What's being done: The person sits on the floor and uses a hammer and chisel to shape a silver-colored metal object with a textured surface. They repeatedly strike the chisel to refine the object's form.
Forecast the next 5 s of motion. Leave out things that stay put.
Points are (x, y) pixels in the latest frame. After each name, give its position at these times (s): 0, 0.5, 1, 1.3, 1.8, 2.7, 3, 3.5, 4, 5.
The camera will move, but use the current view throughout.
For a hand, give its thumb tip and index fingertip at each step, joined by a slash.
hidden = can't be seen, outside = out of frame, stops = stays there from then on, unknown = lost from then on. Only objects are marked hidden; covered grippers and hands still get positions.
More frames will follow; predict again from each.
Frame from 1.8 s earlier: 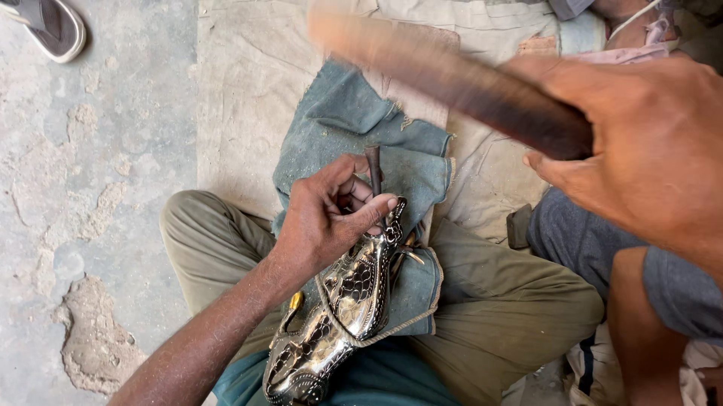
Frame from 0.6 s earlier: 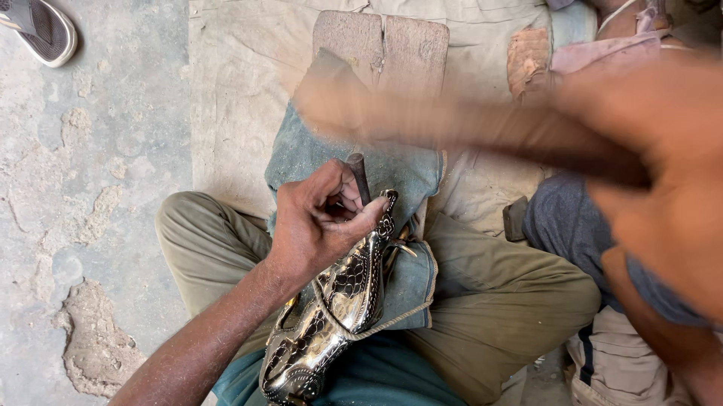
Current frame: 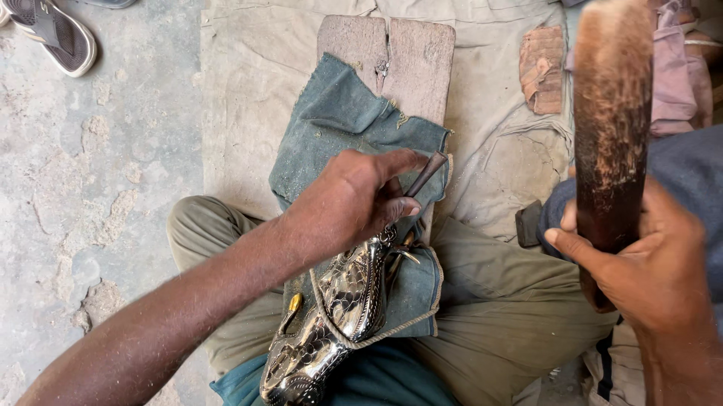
wooden mallet stick: (611, 152) (586, 142) (604, 157) (644, 162) (527, 192) (605, 285) (600, 329) (583, 285) (510, 283) (453, 357)
small steel chisel: (420, 183) (418, 183) (416, 184) (421, 189) (424, 189) (445, 223) (445, 229) (451, 225) (448, 232) (377, 369)
left hand: (419, 211)/(429, 162) (414, 212)/(421, 176) (413, 216)/(422, 172) (416, 220)/(427, 176) (414, 218)/(426, 175) (423, 244)/(465, 212) (416, 246)/(452, 221) (427, 246)/(466, 216) (422, 248)/(462, 224) (361, 372)/(378, 350)
right hand: (557, 230)/(580, 197) (560, 209)/(578, 175) (561, 221)/(574, 183) (577, 227)/(594, 195) (576, 252)/(572, 213) (504, 330)/(521, 308) (519, 324)/(530, 307) (499, 323)/(526, 294) (485, 331)/(501, 315) (514, 239)/(524, 228)

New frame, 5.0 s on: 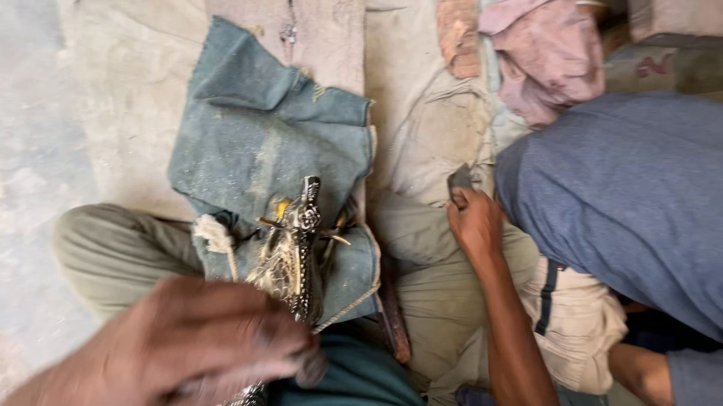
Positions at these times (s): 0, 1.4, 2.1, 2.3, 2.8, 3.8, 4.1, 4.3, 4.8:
small steel chisel: (307, 367) (269, 356) (437, 278) (456, 244) (406, 191) (431, 151) (420, 135) (425, 140) (410, 117)
dark gray sharpening stone: (460, 184) (349, 152) (355, 166) (357, 171) (344, 188) (370, 102) (379, 105) stops
left hand: (289, 374)/(307, 346) (274, 399)/(273, 360) (374, 232)/(403, 172) (366, 194)/(362, 167) (353, 197)/(362, 180) (350, 122)/(383, 68) (363, 130)/(392, 78) (366, 129)/(396, 80) (368, 126)/(398, 79)
right hand: (444, 202)/(452, 191) (355, 199)/(386, 136) (442, 294)/(426, 256) (459, 253)/(452, 227) (400, 190)/(396, 172) (417, 143)/(417, 128) (409, 126)/(404, 107) (411, 129)/(406, 111) (413, 125)/(398, 108)

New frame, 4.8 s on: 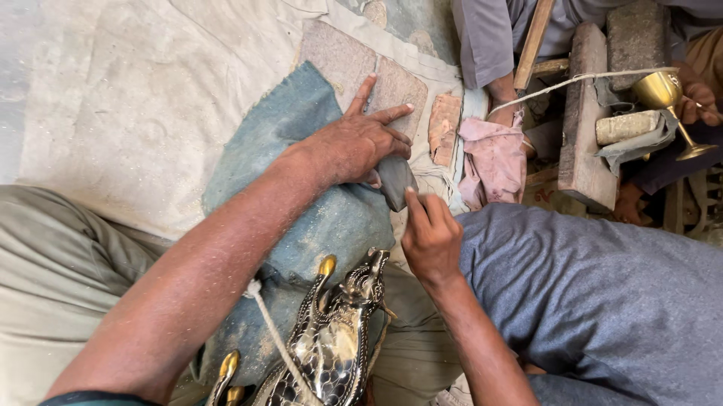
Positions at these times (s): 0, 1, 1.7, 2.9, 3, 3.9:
dark gray sharpening stone: (395, 180) (389, 179) (395, 179) (391, 169) (415, 185) (419, 288)
left hand: (369, 188)/(405, 160) (366, 185)/(404, 154) (370, 184)/(406, 153) (270, 148)/(291, 105) (142, 175)/(141, 125) (221, 273)/(267, 254)
right hand: (410, 202)/(406, 186) (408, 197)/(407, 180) (411, 197)/(406, 179) (372, 189)/(405, 167) (396, 184)/(430, 177) (310, 405)/(306, 365)

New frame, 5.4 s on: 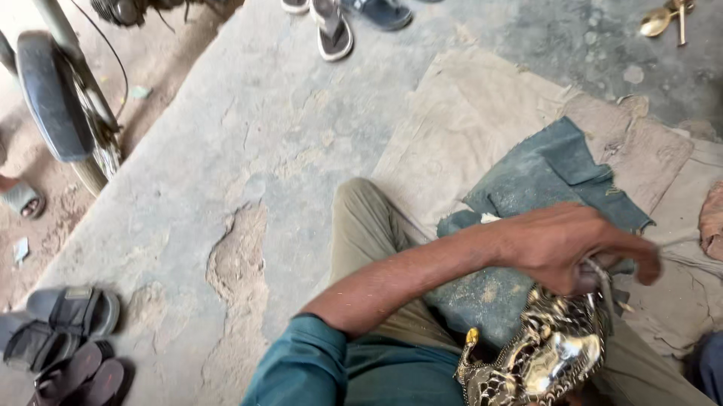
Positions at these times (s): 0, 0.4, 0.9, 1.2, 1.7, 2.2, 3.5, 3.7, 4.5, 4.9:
engraved metal bull figurine: (542, 355) (557, 376) (520, 377) (634, 397) outside (631, 275) (666, 271) (617, 287) (586, 290) (598, 292)
knotted white rope: (604, 288) (618, 251) (627, 239) (586, 243) (608, 269) (552, 311) (539, 333) (530, 347) (516, 324) (528, 318)
blue-green cloth: (531, 203) (531, 203) (531, 203) (550, 244) (565, 228) stops
left hand: (575, 266)/(635, 272) (605, 225)/(649, 209) (607, 236)/(636, 224) (531, 275)/(575, 247) (551, 276)/(592, 282) (541, 314)/(565, 279) (520, 333)/(543, 305) (510, 347)/(529, 314) (501, 319)/(530, 291) outside
right hand: (512, 374)/(512, 345) outside/(557, 386) outside/(530, 388) outside/(564, 376) (715, 380)/outside (713, 320)/(688, 262) (607, 327)/(629, 296) (593, 334)/(607, 306) (659, 364)/(639, 342) outside

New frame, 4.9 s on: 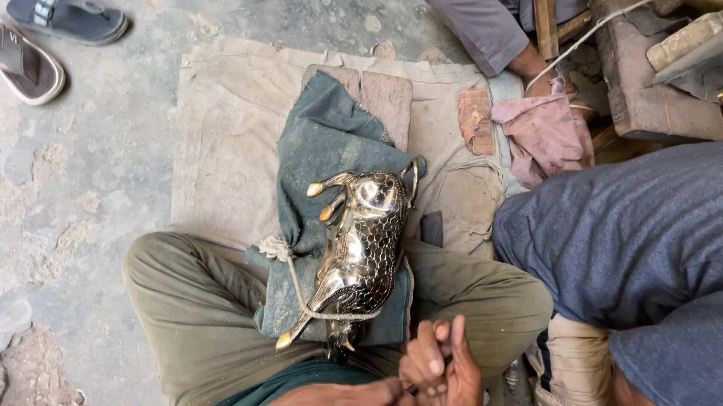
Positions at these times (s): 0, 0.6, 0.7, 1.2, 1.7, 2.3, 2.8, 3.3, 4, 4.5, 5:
wooden mallet stick: hidden hidden hidden hidden hidden (506, 285) (579, 252) (601, 220) (534, 236) (577, 237) (555, 185)
small steel chisel: hidden (216, 375) (213, 254) (228, 251) (243, 248) (350, 195) (392, 205) (412, 215) (412, 219) (406, 211) (404, 212)
blue-green cloth: (328, 203) (328, 203) (328, 203) (331, 216) (325, 179) stops
cracked wooden board: (367, 99) (367, 99) (367, 99) (381, 107) stops
left hand: outside/(411, 400) (263, 336)/(278, 331) (223, 278)/(234, 273) (274, 278)/(289, 277) (240, 265)/(243, 250) (349, 217)/(362, 177) (387, 231)/(395, 187) (397, 242)/(422, 200) (397, 244)/(424, 198) (397, 239)/(409, 194) (391, 239)/(410, 193)
right hand: (463, 322)/(440, 339) (451, 287)/(439, 257) (435, 258)/(417, 247) (421, 258)/(403, 253) (412, 293)/(406, 284) (460, 320)/(476, 296) (489, 307)/(509, 264) (537, 280)/(548, 253) (523, 286)/(530, 247) (538, 277)/(558, 236) (512, 271)/(520, 219)

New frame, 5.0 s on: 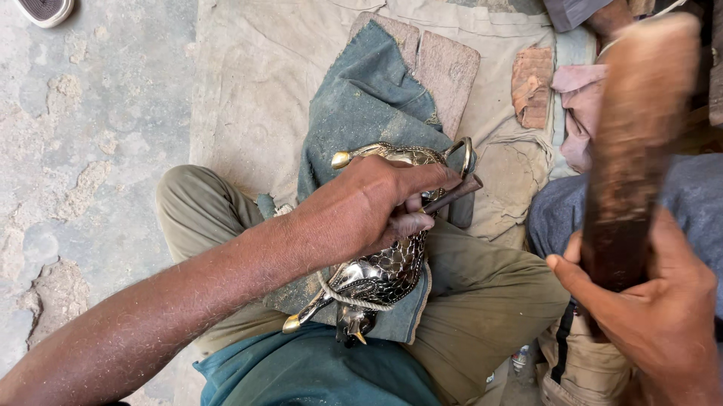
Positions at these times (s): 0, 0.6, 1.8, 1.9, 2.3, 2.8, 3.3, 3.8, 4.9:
wooden mallet stick: (630, 180) (578, 206) (655, 242) (610, 252) (626, 283) (556, 227) (579, 221) (538, 238) (608, 228)
small steel chisel: (448, 197) (448, 199) (459, 211) (461, 213) (449, 228) (447, 218) (450, 219) (445, 224) (453, 224)
left hand: (429, 225)/(458, 176) (439, 226)/(460, 180) (442, 237)/(477, 192) (434, 237)/(469, 198) (432, 253)/(457, 213) (428, 241)/(457, 197) (432, 246)/(460, 201) (429, 248)/(456, 205) (428, 248)/(454, 210)
right hand: (556, 271)/(578, 215) (558, 284)/(581, 244) (584, 310)/(605, 268) (579, 309)/(606, 274) (554, 321)/(583, 278) (569, 284)/(589, 248) (554, 286)/(565, 247) (554, 279)/(573, 238) (556, 287)/(578, 252)

